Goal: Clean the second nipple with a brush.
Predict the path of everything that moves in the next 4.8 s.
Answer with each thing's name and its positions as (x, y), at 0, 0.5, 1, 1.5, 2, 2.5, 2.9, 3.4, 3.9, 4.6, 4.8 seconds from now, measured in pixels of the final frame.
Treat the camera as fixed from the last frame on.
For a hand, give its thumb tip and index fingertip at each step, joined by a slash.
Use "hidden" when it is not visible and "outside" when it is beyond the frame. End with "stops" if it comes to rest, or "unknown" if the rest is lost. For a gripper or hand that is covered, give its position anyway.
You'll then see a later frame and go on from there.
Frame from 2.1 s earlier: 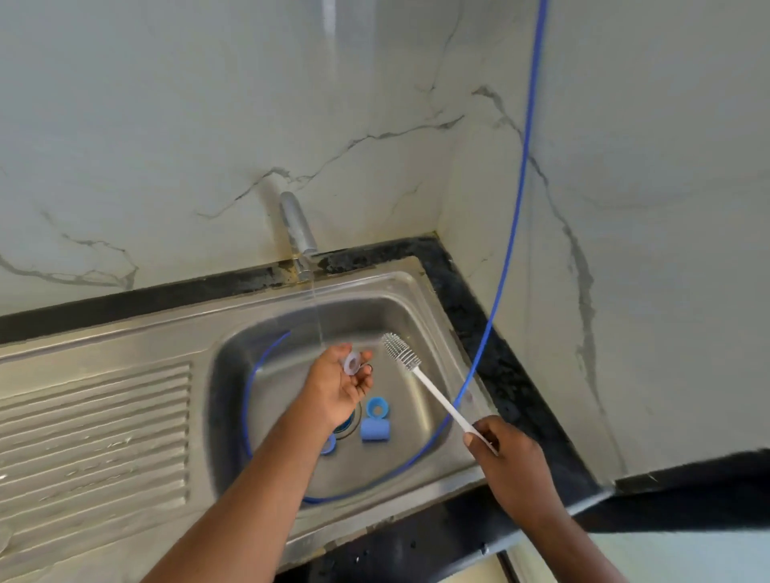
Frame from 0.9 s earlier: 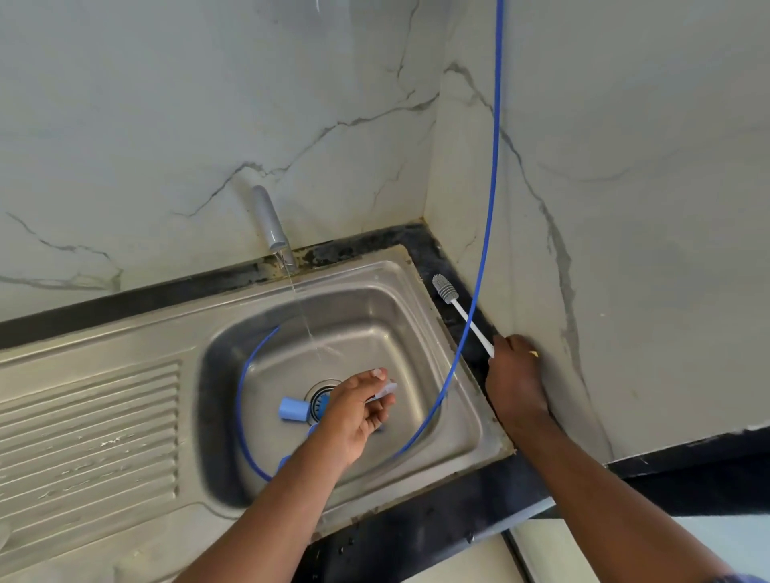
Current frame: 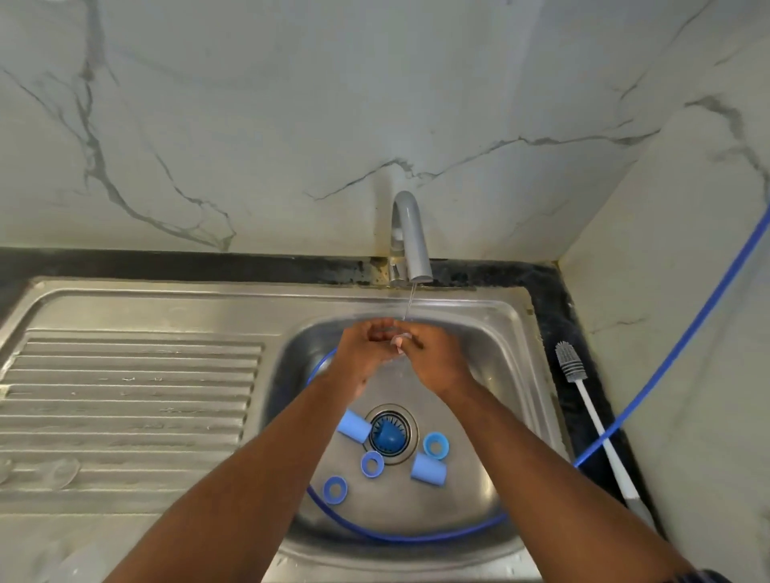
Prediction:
clear silicone bottle nipple: (401, 340) (399, 330) (410, 336) (405, 323) (405, 325) (408, 334) (395, 348) (317, 396) (132, 473) (151, 472) (151, 472)
left hand: (404, 349)/(402, 331) (398, 333)/(407, 336) (407, 339)/(401, 324) (379, 313)/(383, 315) (377, 328)/(382, 330) (400, 330)/(399, 340) (396, 329)/(388, 349) (294, 378)/(302, 380) (125, 380)/(135, 387) (161, 391)/(165, 397) (237, 385)/(240, 390)
right hand: (400, 338)/(392, 325) (399, 324)/(396, 326) (399, 347)/(406, 333) (394, 329)/(398, 315) (393, 342)/(396, 322) (400, 331)/(407, 332) (400, 339)/(395, 339) (335, 395)/(324, 391) (134, 467)/(126, 460) (157, 467)/(153, 441) (255, 436)/(254, 435)

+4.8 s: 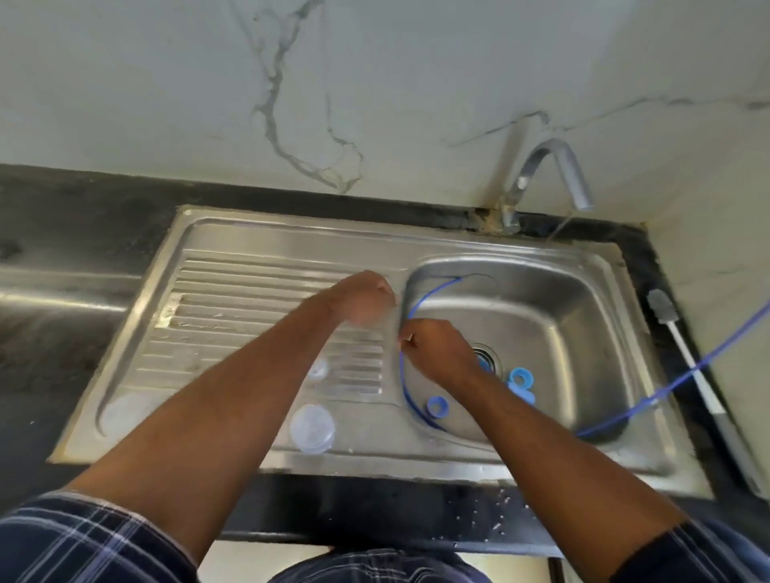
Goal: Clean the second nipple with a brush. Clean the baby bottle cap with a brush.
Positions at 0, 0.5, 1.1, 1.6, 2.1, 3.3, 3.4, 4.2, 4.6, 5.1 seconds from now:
light blue bottle cap ring: (521, 379) hidden hidden hidden hidden (520, 274) (520, 273) (521, 277) (519, 277) (523, 282)
left hand: (394, 300)/(390, 307) (461, 344)/(459, 351) (457, 347)/(456, 353) (465, 347)/(466, 351) (467, 350)/(471, 355) (522, 276)/(526, 271) (520, 278)/(523, 269) (527, 277)/(531, 266) (524, 260)/(525, 264) (523, 274)/(527, 275)
right hand: (407, 344)/(401, 345) (526, 370)/(516, 368) (495, 372)/(483, 357) (509, 374)/(524, 377) (516, 373)/(522, 376) (519, 270)/(517, 261) (519, 273)/(521, 257) (527, 271)/(529, 261) (516, 279)/(526, 261) (521, 282)/(528, 269)

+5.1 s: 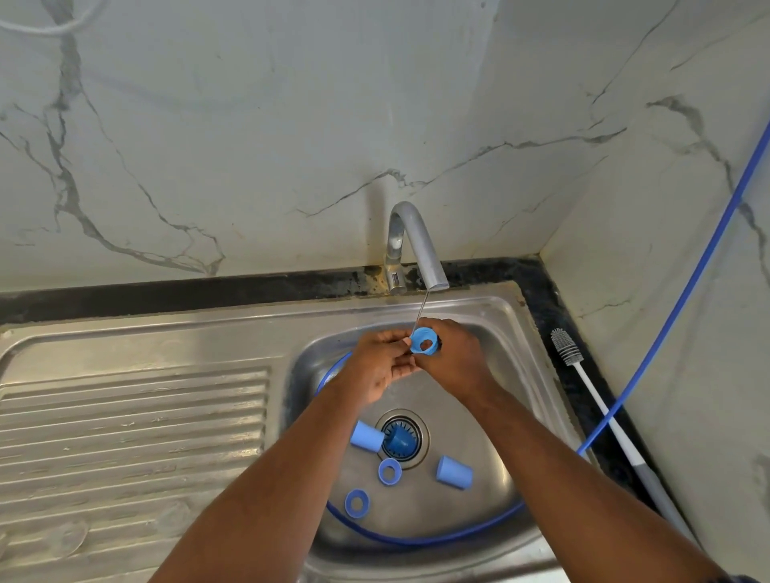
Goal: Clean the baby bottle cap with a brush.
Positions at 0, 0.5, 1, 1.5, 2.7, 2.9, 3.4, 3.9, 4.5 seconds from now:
white and grey bottle brush: (621, 435) (621, 435) (621, 435) (621, 435) outside (549, 563) (505, 513) (470, 515) (462, 518)
light blue bottle cap ring: (423, 341) (403, 340) (419, 353) (491, 421) (513, 422) (461, 399) (405, 387) (363, 381) hidden
left hand: (411, 343)/(418, 341) (397, 332)/(399, 328) (414, 332)/(420, 345) (489, 405)/(496, 407) (499, 402)/(530, 431) (455, 376)/(484, 399) (394, 363)/(429, 389) (358, 366)/(389, 386) (344, 373)/(376, 393)
right hand: (409, 354)/(415, 337) (398, 357)/(401, 329) (413, 369)/(414, 350) (606, 426)/(599, 426) outside outside/(546, 550) (502, 525)/(500, 508) (475, 545)/(466, 529) (463, 555)/(458, 537)

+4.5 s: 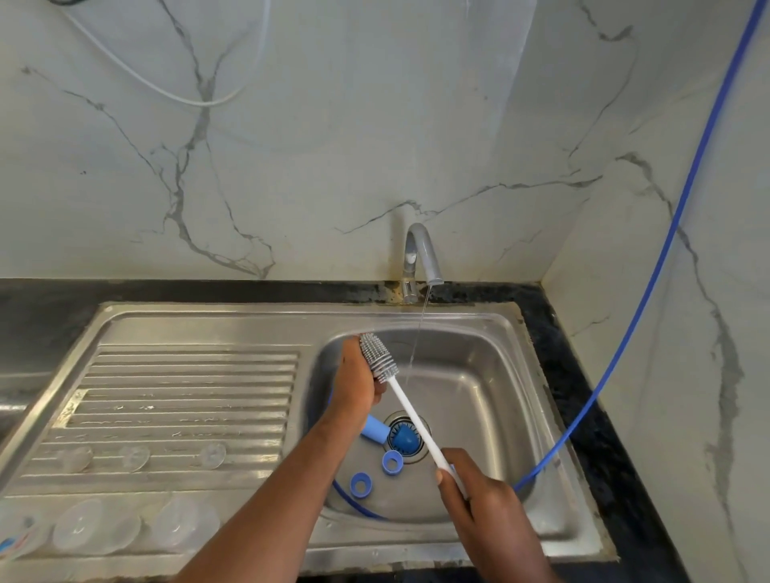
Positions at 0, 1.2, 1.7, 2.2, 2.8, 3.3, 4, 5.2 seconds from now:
white and grey bottle brush: (440, 459) (429, 453) (430, 447) (438, 445) (444, 447) (452, 445) (462, 446) (461, 445)
light blue bottle cap ring: hidden (347, 348) (349, 335) (358, 358) (354, 350) (350, 340) (378, 349) (373, 353)
left hand: (359, 342)/(381, 358) (337, 333)/(368, 351) (345, 328)/(367, 335) (352, 344)/(377, 356) (348, 343)/(378, 351) (347, 331)/(375, 349) (370, 350)/(383, 339) (371, 347)/(363, 304)
right hand: (437, 480)/(434, 465) (426, 470)/(424, 469) (430, 468)/(430, 456) (436, 463)/(434, 454) (439, 467)/(440, 445) (448, 462)/(447, 442) (460, 462)/(454, 462) (457, 460)/(458, 445)

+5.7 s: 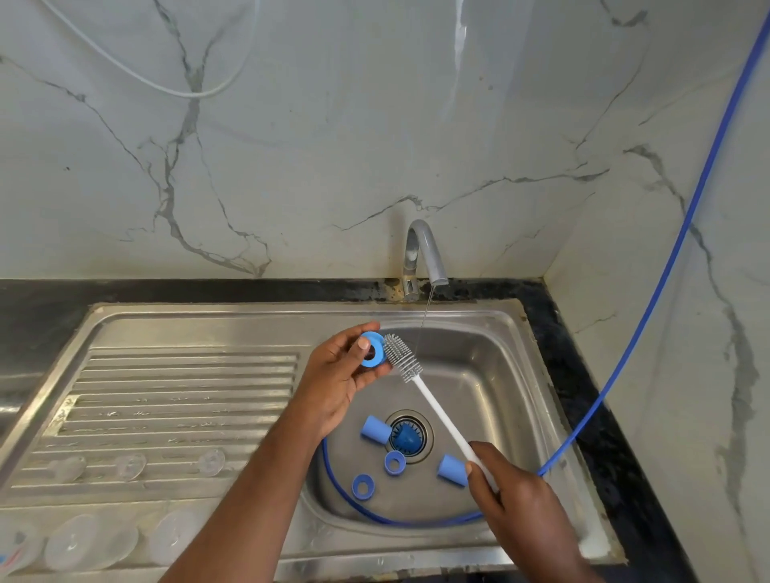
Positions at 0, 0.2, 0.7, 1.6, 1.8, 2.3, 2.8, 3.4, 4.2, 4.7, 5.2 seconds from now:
white and grey bottle brush: (469, 453) (464, 441) (463, 431) (468, 443) (467, 445) (462, 448) (446, 452) (460, 432) (451, 448) (456, 438) (452, 441)
light blue bottle cap ring: (372, 349) (366, 351) (378, 359) (371, 360) (363, 348) (347, 354) (350, 364) (338, 368) (347, 366) (353, 363) (354, 354)
left hand: (368, 344)/(376, 330) (374, 357)/(365, 319) (378, 359)/(379, 340) (375, 360)/(381, 339) (366, 347)/(374, 326) (338, 335)/(369, 349) (337, 338)/(364, 358) (333, 340)/(344, 369) (342, 338)/(350, 366) (350, 341)/(362, 359) (347, 333)/(364, 354)
right hand: (468, 474)/(471, 456) (461, 459)/(462, 447) (461, 452)/(459, 443) (466, 460)/(463, 450) (468, 466)/(465, 450) (456, 467)/(450, 442) (441, 459)/(432, 423) (461, 460)/(445, 417) (455, 448)/(436, 420) (462, 438)/(444, 419) (455, 446)/(437, 412)

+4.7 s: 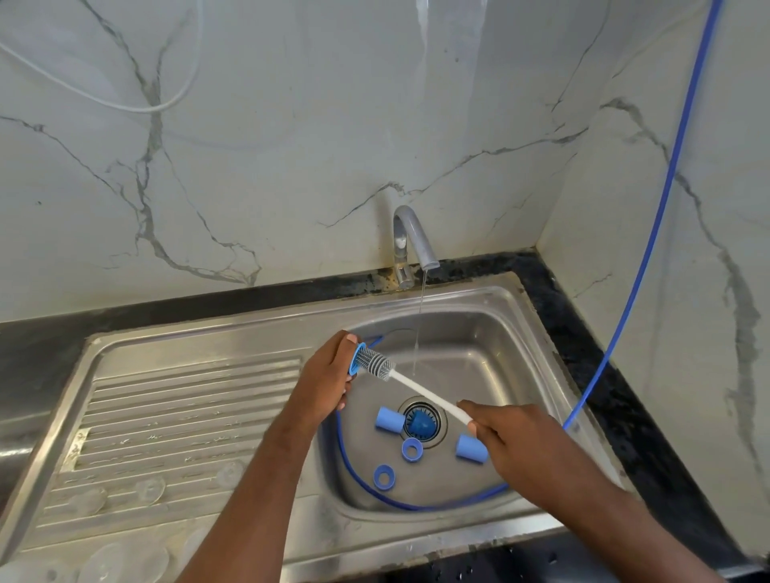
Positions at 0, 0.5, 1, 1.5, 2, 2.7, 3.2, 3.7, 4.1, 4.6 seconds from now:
white and grey bottle brush: (467, 418) (463, 421) (495, 414) (597, 462) (708, 516) (616, 396) (628, 393) stops
light blue bottle cap ring: (356, 358) (355, 350) (366, 350) (478, 403) (582, 447) (486, 406) (443, 351) (416, 310) (420, 324) (420, 314)
left hand: (350, 337)/(364, 353) (346, 329)/(366, 347) (357, 328)/(376, 351) (470, 376)/(488, 404) (579, 415)/(592, 448) (478, 383)/(492, 408) (442, 343)/(445, 350) (412, 302)/(416, 304) (418, 307)/(423, 316) (423, 303)/(420, 297)
right hand: (473, 417)/(453, 402) (466, 426)/(444, 395) (502, 417)/(480, 393) (594, 468)/(603, 481) (710, 517)/(712, 531) (630, 421)/(623, 416) (485, 348)/(481, 334) (416, 310)/(415, 302) (420, 332)/(420, 314) (423, 303)/(413, 301)

